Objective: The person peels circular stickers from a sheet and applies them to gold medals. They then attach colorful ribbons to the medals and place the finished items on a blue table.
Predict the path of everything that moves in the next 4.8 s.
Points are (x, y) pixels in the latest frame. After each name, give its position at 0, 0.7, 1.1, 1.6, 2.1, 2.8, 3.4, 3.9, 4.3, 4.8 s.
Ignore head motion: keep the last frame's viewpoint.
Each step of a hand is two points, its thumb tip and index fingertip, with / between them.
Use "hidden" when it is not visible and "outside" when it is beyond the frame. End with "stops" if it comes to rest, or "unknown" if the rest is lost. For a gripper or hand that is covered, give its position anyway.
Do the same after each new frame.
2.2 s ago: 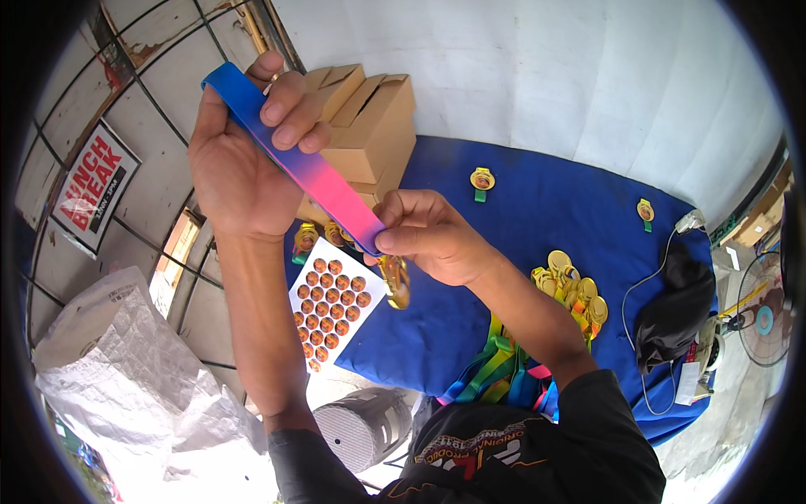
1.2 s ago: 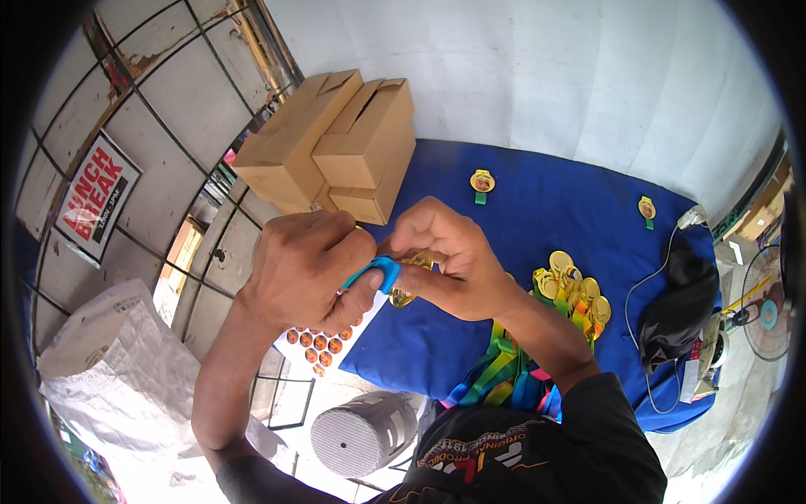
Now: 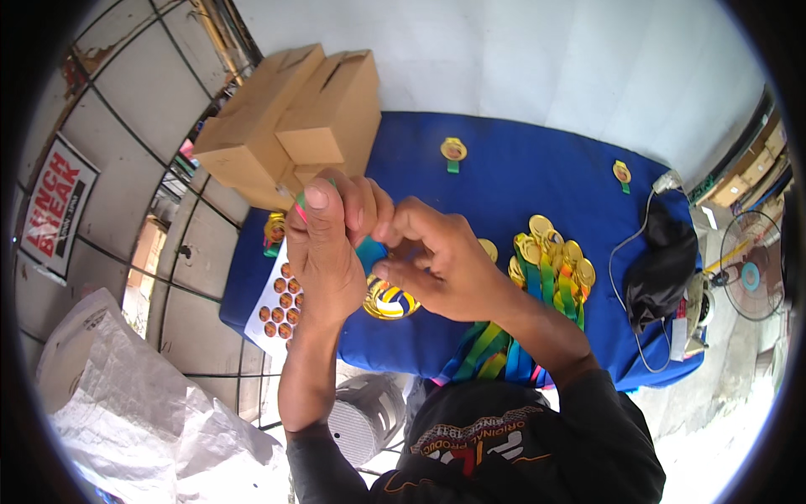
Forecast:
gold medal with rainbow ribbon: (384, 287) (475, 221) (574, 182) (603, 172) (597, 171) (604, 166) stops
gold medal with rainbow ribbon: (487, 251) (487, 251) (487, 251) (487, 251) (487, 251) (487, 251) (486, 272) (485, 288) (403, 213) (402, 257)
left hand: (295, 184)/(355, 228) (468, 271)/(482, 258) (560, 199)/(553, 182) (598, 191)/(597, 184) (599, 197)/(598, 191) (646, 168)/(641, 148) (493, 94)/(551, 84) (279, 345)/(277, 344) (431, 319)/(438, 293) (393, 156)/(389, 149)
right hand: (383, 270)/(389, 235) (486, 222)/(479, 209) (580, 190)/(574, 175) (606, 166)/(603, 164) (597, 169)/(594, 164) (599, 155)/(600, 144) (520, 239)/(509, 210) (496, 272)/(493, 250) (450, 136)/(449, 126) (454, 332)/(462, 331)

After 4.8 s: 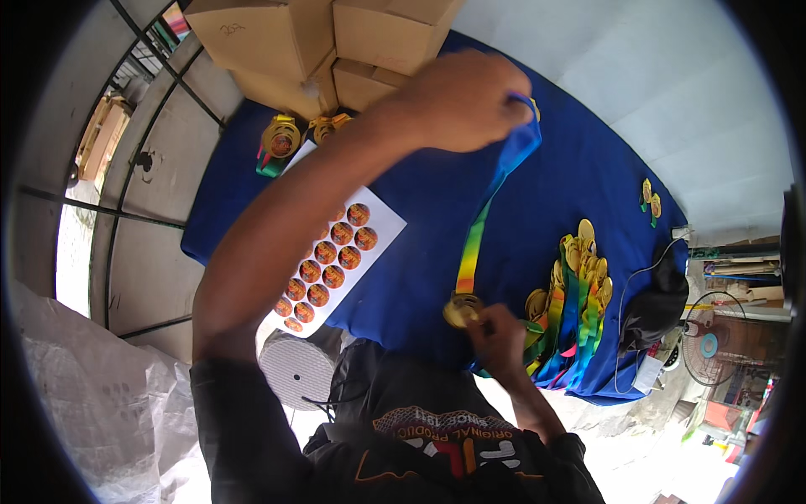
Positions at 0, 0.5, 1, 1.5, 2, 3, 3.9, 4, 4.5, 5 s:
gold medal with rainbow ribbon: (476, 239) (489, 251) stops
white sheet of round stickers: (330, 252) (330, 252) (324, 257) (350, 274) (403, 269) (371, 279) (372, 273) (375, 279) (360, 284) (366, 284)
left hand: (521, 111)/(509, 95) (235, 224)/(222, 209) (273, 283)/(264, 272) (365, 343)/(357, 301) (391, 335)/(396, 308) (431, 348)/(401, 286) (430, 331)/(427, 287) (429, 331)/(427, 289) (417, 330)/(417, 297) (419, 332)/(419, 296)
right hand: (477, 317)/(486, 319) (386, 289)/(389, 273) (352, 303)/(349, 288) (386, 335)/(368, 303) (440, 323)/(423, 310) (442, 337)/(436, 299) (448, 307)/(439, 298) (446, 310)/(440, 300) (436, 314)/(433, 299) (440, 318)/(435, 306)

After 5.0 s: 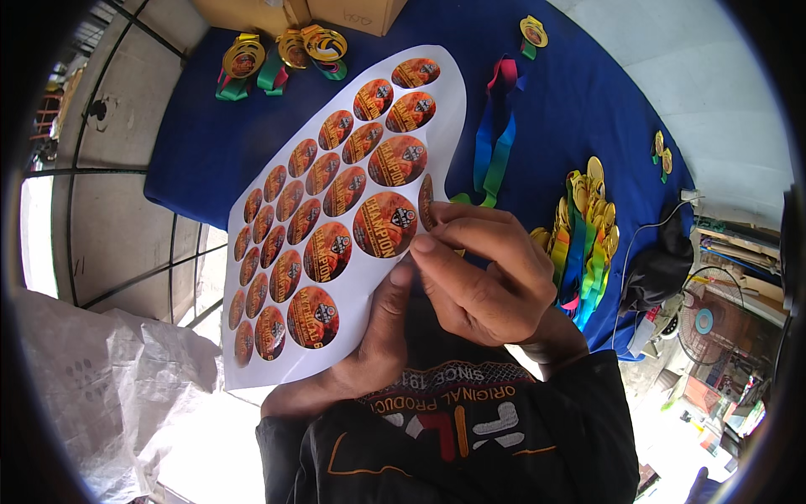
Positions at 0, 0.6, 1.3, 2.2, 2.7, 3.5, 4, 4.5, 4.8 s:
white sheet of round stickers: (330, 212) (332, 215) (334, 213) (332, 229) (352, 238) (375, 175) (375, 160) (378, 166) (372, 173)
left hand: (396, 274)/(397, 226) (396, 268)/(399, 222) (399, 265)/(403, 223) (406, 282)/(403, 239) (421, 286)/(420, 247) (394, 263)/(371, 207) (399, 269)/(383, 199) (396, 271)/(382, 203) (402, 276)/(380, 208)
right hand: (424, 256)/(415, 238) (412, 252)/(412, 238) (412, 256)/(414, 236) (416, 264)/(411, 250) (427, 265)/(427, 253) (430, 240)/(438, 221) (432, 224)/(434, 205) (433, 227)/(440, 208) (426, 232)/(433, 214)

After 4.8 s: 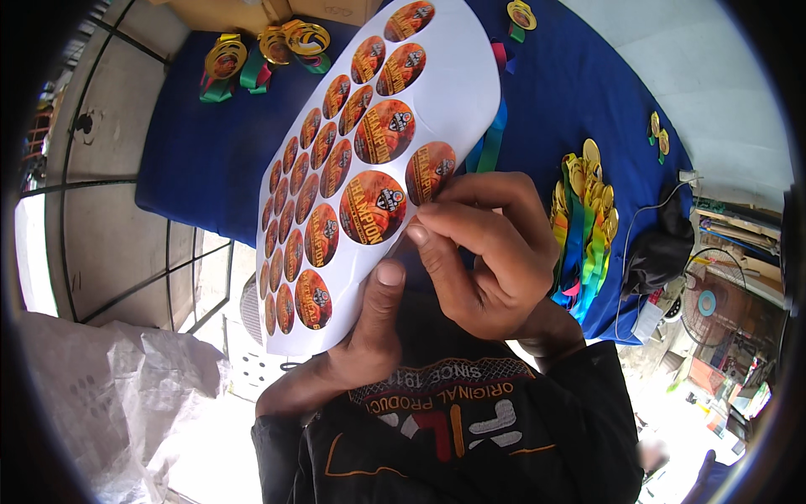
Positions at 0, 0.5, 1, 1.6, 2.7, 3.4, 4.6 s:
white sheet of round stickers: (358, 166) (350, 179) (340, 188) (331, 239) (343, 218) (352, 191) (362, 207)
left hand: (395, 271)/(370, 202) (397, 265)/(376, 205) (400, 257)/(371, 206) (427, 275)/(412, 231) (420, 257)/(413, 223) (405, 261)/(385, 204) (403, 246)/(403, 216)
right hand: (417, 224)/(422, 205) (422, 235)/(429, 205) (416, 249)/(419, 212) (441, 246)/(441, 231) (438, 244)/(436, 237) (425, 248)/(415, 226) (434, 237)/(424, 217)

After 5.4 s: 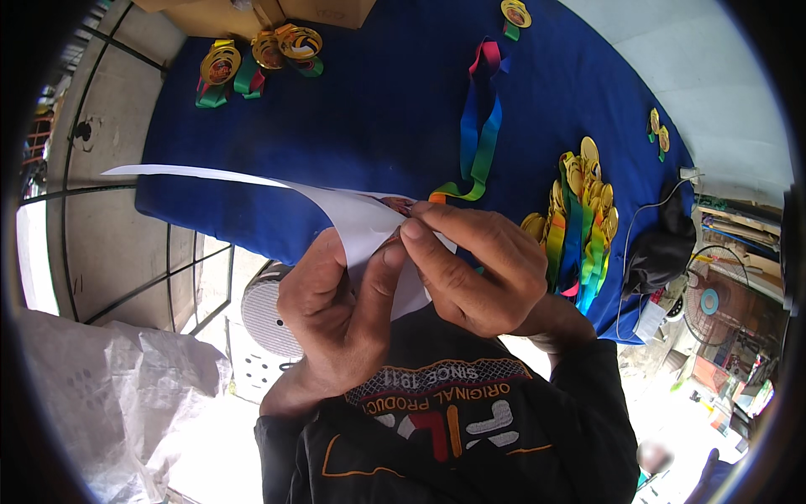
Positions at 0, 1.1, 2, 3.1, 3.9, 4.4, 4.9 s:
white sheet of round stickers: (346, 212) (346, 203) (353, 165) (355, 172) (352, 179) (358, 178) (363, 194)
round orange sticker: hidden hidden (431, 235) (413, 223) (416, 228) (417, 231) hidden
left hand: (390, 253)/(391, 227) (388, 247)/(389, 224) (392, 249)/(374, 195) (395, 243)/(396, 219) (414, 250)/(403, 228) (402, 240)/(420, 244) (429, 259)/(435, 253)
right hand: (423, 244)/(408, 221) (417, 239)/(398, 219) (419, 235)/(414, 201) (427, 237)/(419, 221) (435, 249)/(427, 243) (437, 251)/(424, 233) (454, 265)/(443, 254)

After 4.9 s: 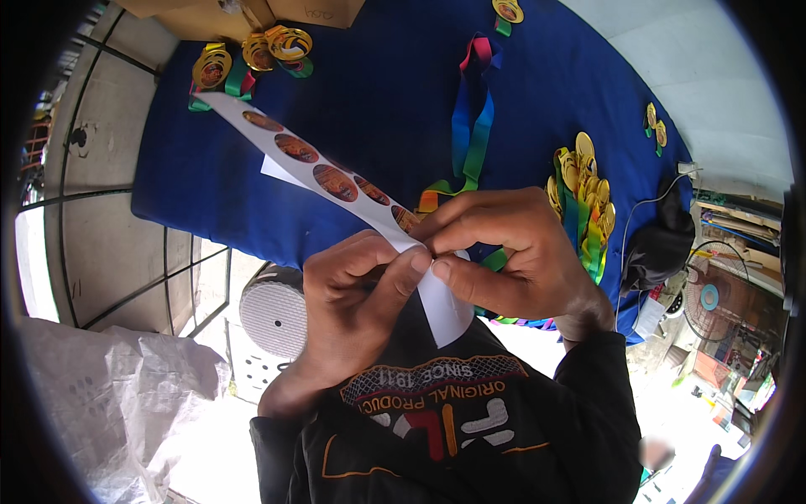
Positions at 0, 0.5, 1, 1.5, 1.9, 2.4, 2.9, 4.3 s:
white sheet of round stickers: (353, 195) (353, 197) (351, 204) (362, 207) (239, 230) (280, 143) (293, 140) (293, 140)
round orange sticker: hidden hidden hidden (430, 251) (518, 201) (500, 235) (434, 242) (419, 250)
left hand: (421, 260)/(426, 254) (421, 261)/(423, 261) (426, 271)/(426, 269) (382, 285)/(388, 273) (132, 273)/(150, 213) (176, 139)/(185, 133) (414, 258)/(408, 248) (408, 257)/(399, 259)
right hand: (445, 266)/(435, 255) (446, 259)/(437, 252) (453, 266)/(439, 261) (450, 241)/(449, 241) (548, 193)/(539, 179) (527, 225)/(507, 226) (449, 252)/(453, 226) (433, 254)/(449, 226)

